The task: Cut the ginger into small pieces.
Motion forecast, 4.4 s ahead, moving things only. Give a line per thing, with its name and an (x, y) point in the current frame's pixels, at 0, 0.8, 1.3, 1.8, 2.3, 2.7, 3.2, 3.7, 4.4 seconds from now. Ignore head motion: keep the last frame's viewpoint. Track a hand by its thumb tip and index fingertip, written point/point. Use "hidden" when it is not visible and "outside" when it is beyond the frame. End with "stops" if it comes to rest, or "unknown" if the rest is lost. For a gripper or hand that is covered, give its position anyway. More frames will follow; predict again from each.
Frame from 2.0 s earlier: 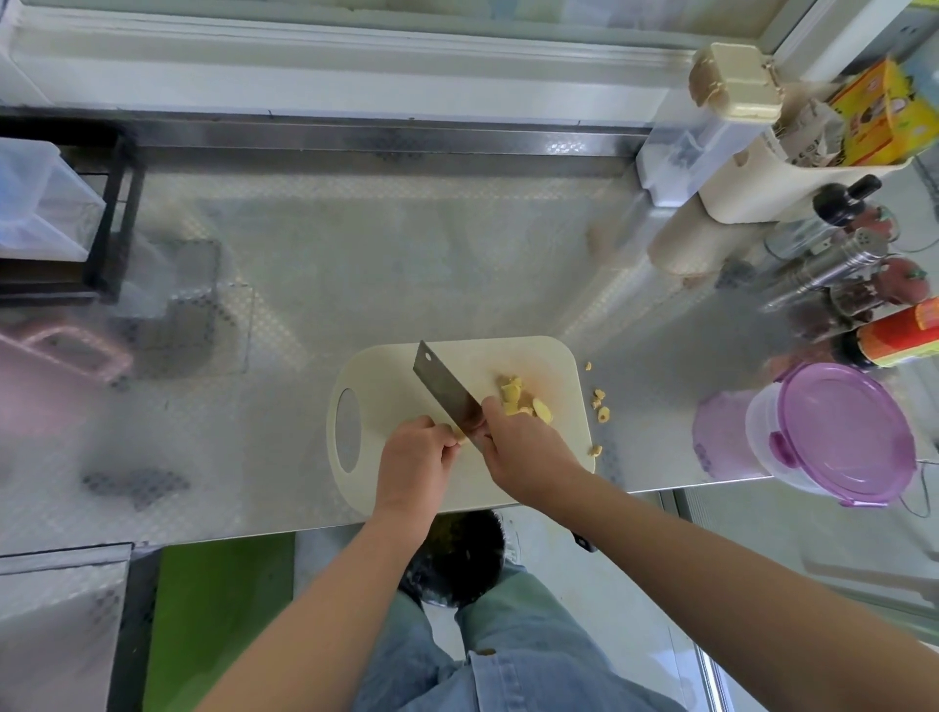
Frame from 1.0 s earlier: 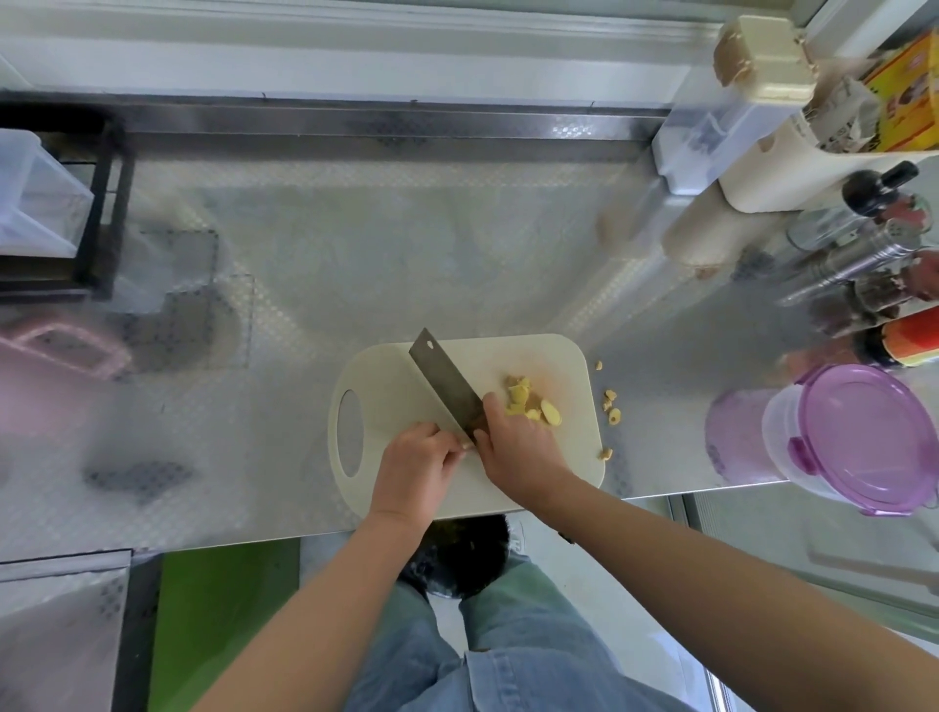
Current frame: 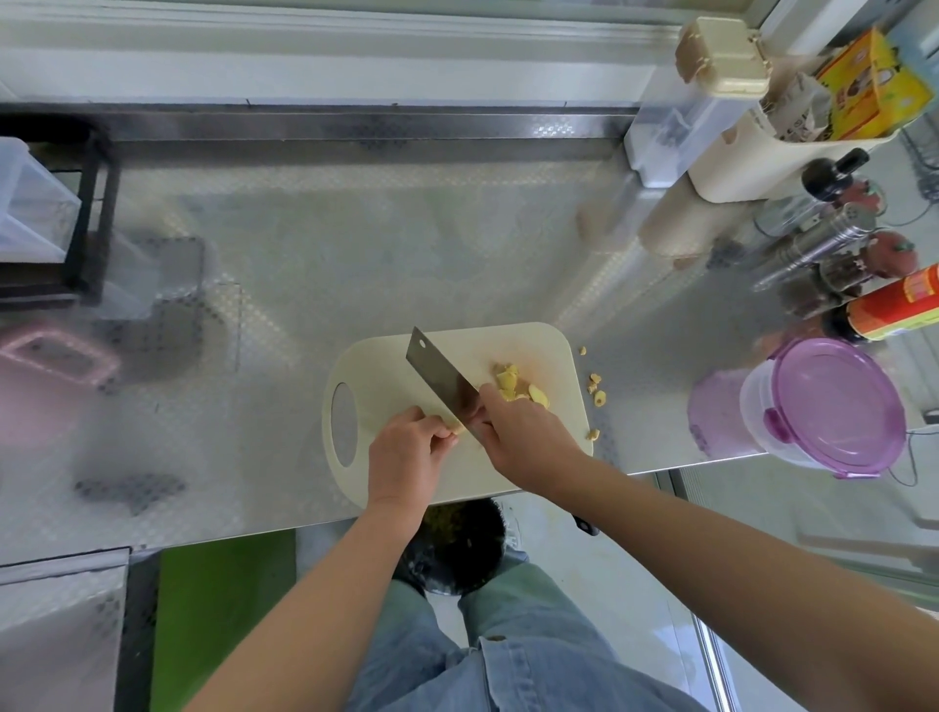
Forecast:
cleaver with black handle: (448, 380) (434, 388) (442, 391) (429, 388) (457, 368) (443, 387) (440, 390) (432, 384) (440, 384)
right hand: (480, 417)/(483, 409) (483, 432)/(468, 414) (490, 433)/(472, 410) (481, 432)/(466, 417) (476, 406)/(483, 394) (472, 423)/(478, 417) (485, 427)/(475, 413) (471, 424)/(466, 409) (474, 416)/(476, 410)

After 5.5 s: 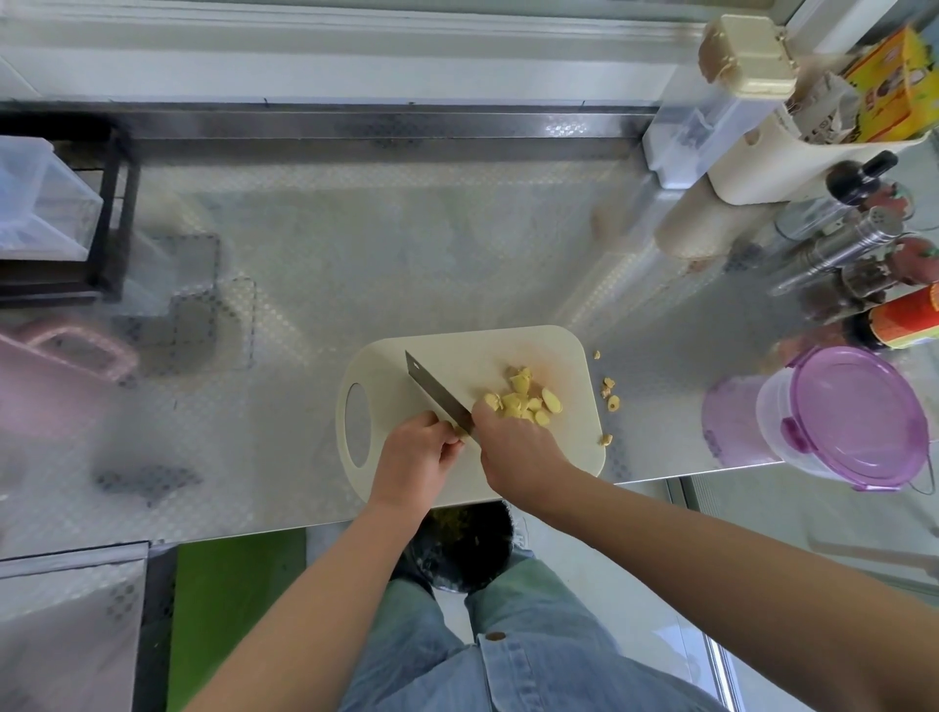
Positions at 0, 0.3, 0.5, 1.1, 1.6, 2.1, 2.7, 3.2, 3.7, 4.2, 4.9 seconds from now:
cleaver with black handle: (445, 396) (442, 396) (442, 395) (451, 391) (446, 398) (441, 395) (455, 390) (451, 395) (446, 388) (475, 360) (445, 396)
right hand: (497, 437)/(482, 420) (493, 436)/(478, 418) (491, 435)/(479, 419) (486, 429)/(488, 419) (495, 438)/(483, 423) (483, 436)/(480, 419) (484, 425)/(493, 419) (489, 437)/(485, 428) (472, 430)/(479, 419) (491, 395)/(499, 385) (485, 436)/(477, 422)

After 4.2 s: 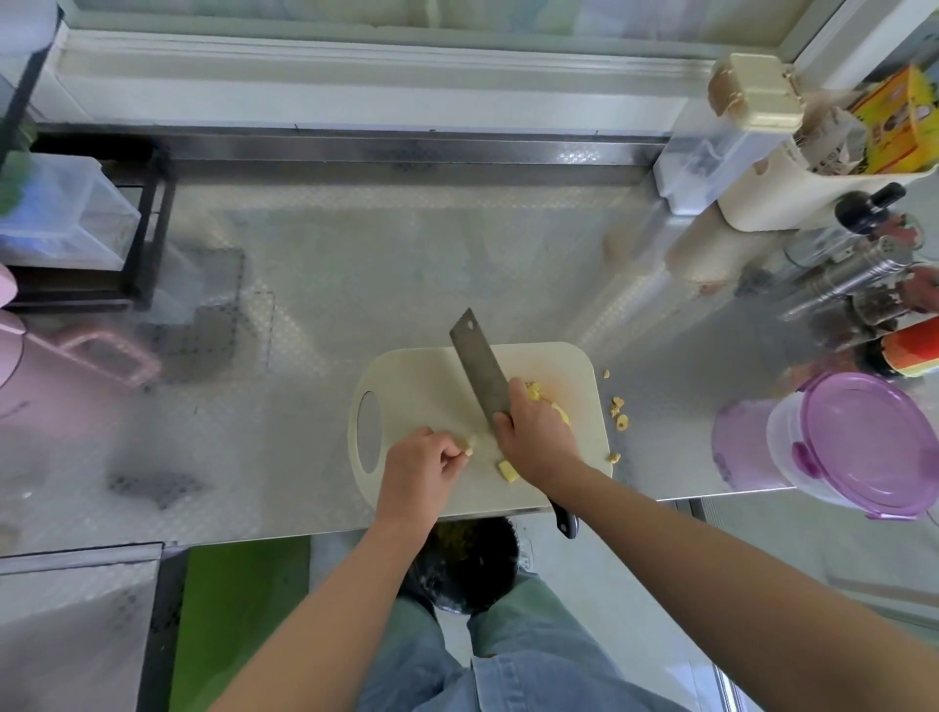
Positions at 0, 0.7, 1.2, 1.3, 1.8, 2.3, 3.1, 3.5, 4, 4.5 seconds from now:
cleaver with black handle: (486, 374) (456, 409) (445, 405) (447, 405) (472, 375) (461, 400) (451, 410) (447, 413) (445, 418) (447, 407)
left hand: (464, 461)/(452, 468) (456, 466)/(454, 472) (449, 475)/(454, 473) (451, 474)/(454, 473) (461, 458)/(463, 442) (459, 439)/(449, 464) (464, 462)/(457, 456) (457, 461)/(453, 464) (456, 477)/(452, 474) (454, 477)/(450, 478)
right hand: (500, 409)/(509, 400) (494, 450)/(486, 435) (483, 448)/(479, 434) (480, 447)/(481, 435) (491, 411)/(498, 394) (483, 441)/(492, 432) (488, 446)/(490, 432) (490, 446)/(487, 432) (489, 453)/(483, 438) (485, 440)/(489, 430)

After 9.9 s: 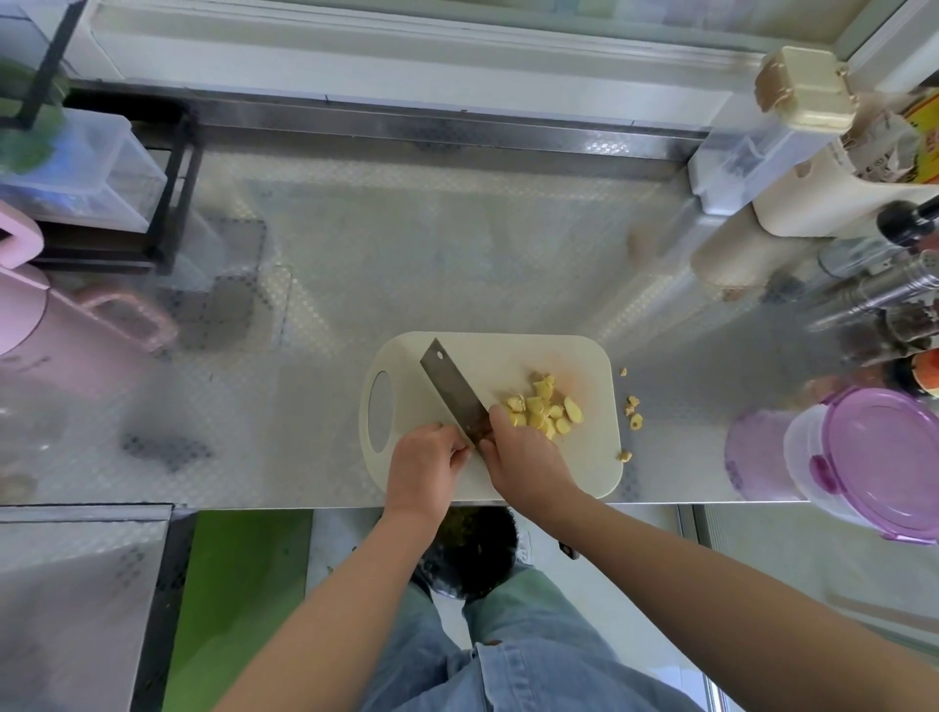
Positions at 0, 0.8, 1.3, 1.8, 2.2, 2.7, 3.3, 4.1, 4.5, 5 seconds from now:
cleaver with black handle: (461, 395) (458, 394) (457, 404) (450, 399) (461, 391) (452, 405) (443, 403) (447, 382) (451, 393) (453, 406)
right hand: (484, 439)/(494, 430) (488, 432)/(496, 425) (502, 444)/(495, 430) (485, 435)/(490, 424) (495, 433)/(501, 422) (497, 444)/(491, 430) (491, 443)/(481, 427) (473, 422)/(480, 413) (484, 433)/(495, 426) (498, 445)/(494, 428)

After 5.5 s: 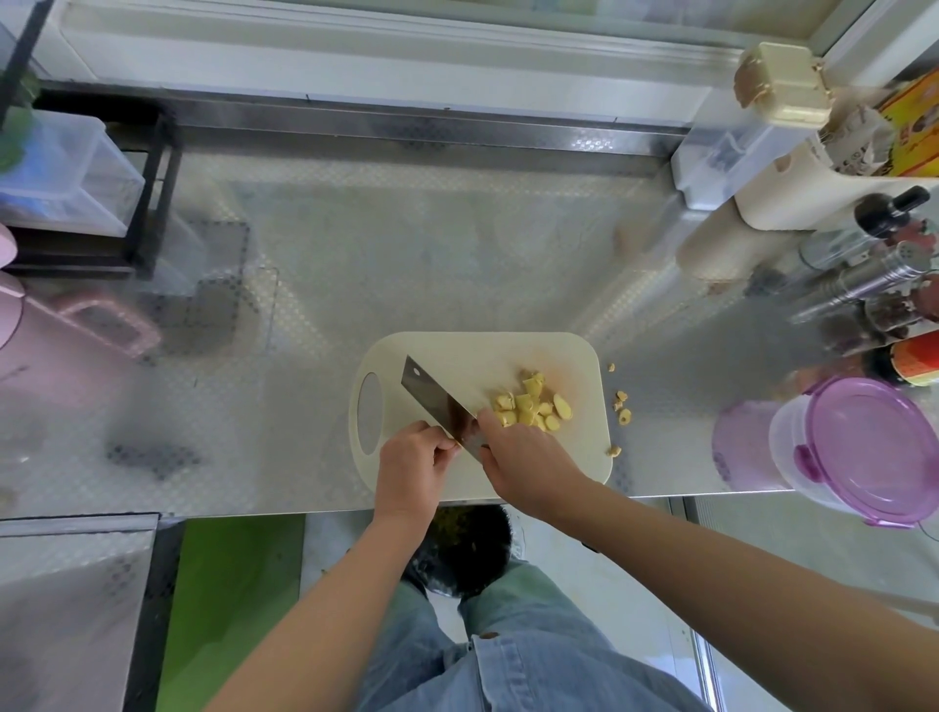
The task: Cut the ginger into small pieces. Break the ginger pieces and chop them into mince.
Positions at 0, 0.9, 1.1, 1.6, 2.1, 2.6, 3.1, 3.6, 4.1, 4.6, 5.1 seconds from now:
cleaver with black handle: (442, 404) (441, 402) (440, 402) (438, 398) (522, 362) (466, 405) (446, 415) (434, 418) (437, 424) (420, 430) (398, 420)
left hand: (453, 454)/(450, 455) (451, 452)/(450, 455) (449, 453)/(450, 454) (448, 452)/(445, 456) (452, 418)/(440, 418) (453, 397)/(467, 416) (435, 407)/(449, 421) (424, 413)/(435, 429) (413, 412)/(422, 427) (405, 412)/(413, 421) (381, 401)/(391, 408)
right hand: (488, 444)/(484, 427) (485, 440)/(483, 434) (480, 441)/(482, 436) (471, 438)/(480, 430) (526, 395)/(531, 381) (496, 435)/(496, 402) (488, 436)/(468, 405) (479, 437)/(457, 407) (495, 444)/(471, 409) (454, 425)/(450, 381) (457, 443)/(440, 394)

